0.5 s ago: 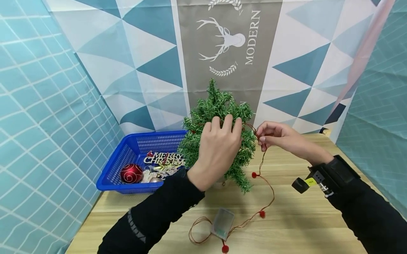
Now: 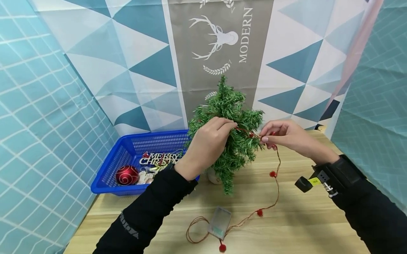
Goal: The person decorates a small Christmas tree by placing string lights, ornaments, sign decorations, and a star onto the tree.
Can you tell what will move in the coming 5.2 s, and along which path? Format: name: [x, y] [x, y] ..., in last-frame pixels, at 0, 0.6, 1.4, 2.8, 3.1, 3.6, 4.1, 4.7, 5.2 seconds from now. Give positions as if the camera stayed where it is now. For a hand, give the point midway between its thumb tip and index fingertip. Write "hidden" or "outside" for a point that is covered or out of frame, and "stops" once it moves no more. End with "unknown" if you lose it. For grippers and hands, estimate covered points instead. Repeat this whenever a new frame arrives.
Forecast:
red pom-pom string lights with battery box: [277, 173] [270, 173] [275, 153] [274, 162] [285, 162] [284, 153] [274, 151] [267, 153] [278, 157]
left hand: [230, 126] [219, 125] [204, 131] [244, 130] [234, 133] [223, 142] [217, 142] [233, 141] [256, 138]
right hand: [260, 139] [259, 144] [260, 120] [264, 145] [275, 157] [275, 132] [263, 128] [271, 152] [273, 165]

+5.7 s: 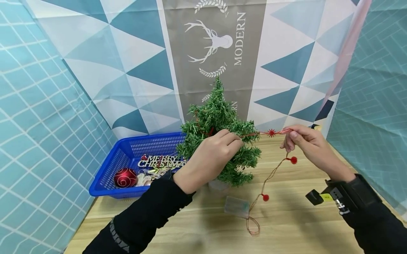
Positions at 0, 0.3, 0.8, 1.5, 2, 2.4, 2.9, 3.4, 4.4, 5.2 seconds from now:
small green Christmas tree: [219, 134] [219, 134] [219, 132] [220, 138] [214, 138] [213, 138] [211, 135] [212, 135] [213, 138] [216, 147]
red pom-pom string lights with battery box: [280, 141] [277, 136] [266, 135] [253, 144] [239, 152] [238, 142] [253, 158] [250, 161] [258, 127] [242, 127]
left hand: [235, 145] [233, 144] [236, 143] [204, 146] [184, 146] [189, 148] [233, 140] [232, 139] [224, 151] [202, 162]
right hand: [284, 135] [277, 120] [252, 106] [258, 138] [251, 143] [238, 128] [240, 133] [249, 174] [273, 128] [254, 127]

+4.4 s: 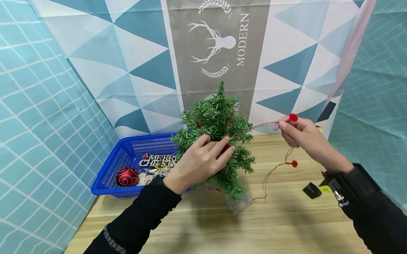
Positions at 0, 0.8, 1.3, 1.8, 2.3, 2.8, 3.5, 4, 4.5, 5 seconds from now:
small green Christmas tree: [216, 138] [219, 146] [220, 148] [215, 145] [213, 141] [214, 142] [211, 139] stops
red pom-pom string lights with battery box: [261, 127] [244, 127] [243, 130] [237, 136] [234, 138] [234, 137] [234, 138] [236, 146] [241, 168] [262, 147]
left hand: [227, 151] [205, 161] [208, 161] [182, 150] [190, 155] [211, 159] [239, 147] [232, 152] [223, 157] [219, 163]
right hand: [276, 128] [257, 127] [258, 138] [248, 144] [248, 158] [246, 165] [239, 184] [242, 181] [268, 190] [293, 138]

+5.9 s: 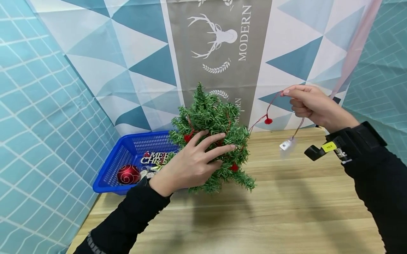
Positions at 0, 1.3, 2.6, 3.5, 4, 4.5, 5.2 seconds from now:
small green Christmas tree: [209, 138] [212, 141] hidden [228, 135] [232, 139] [230, 140] [227, 136]
red pom-pom string lights with battery box: [256, 125] [253, 132] [252, 132] [253, 134] [251, 127] [250, 127] [254, 128]
left hand: [213, 167] [243, 160] unknown
right hand: [281, 93] [272, 101] [261, 118] [269, 123] [271, 119] [260, 127] [264, 126]

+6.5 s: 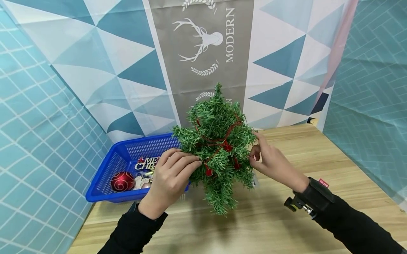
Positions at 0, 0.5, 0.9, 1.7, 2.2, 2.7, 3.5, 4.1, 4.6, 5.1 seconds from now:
small green Christmas tree: [217, 147] [214, 149] [215, 149] [214, 144] [210, 145] [205, 149] [201, 149] [197, 149] [199, 149] [207, 149]
red pom-pom string lights with battery box: [228, 147] [216, 148] [214, 147] [232, 156] [228, 144] [212, 156] [197, 155] stops
left hand: [194, 162] [181, 153] [191, 161] [227, 141] [213, 148] [179, 154] unknown
right hand: [248, 146] [248, 175] [235, 198] [264, 196] [253, 163] [246, 156] [219, 153] [242, 147] [216, 201] [214, 203]

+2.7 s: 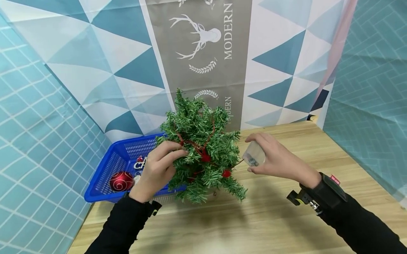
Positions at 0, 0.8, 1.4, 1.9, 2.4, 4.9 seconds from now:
small green Christmas tree: [202, 149] [197, 149] [193, 149] [197, 149] [205, 148] [231, 133]
red pom-pom string lights with battery box: [207, 156] [191, 156] stops
right hand: [245, 155] [216, 153] [240, 147] [215, 201] [213, 203] [236, 185]

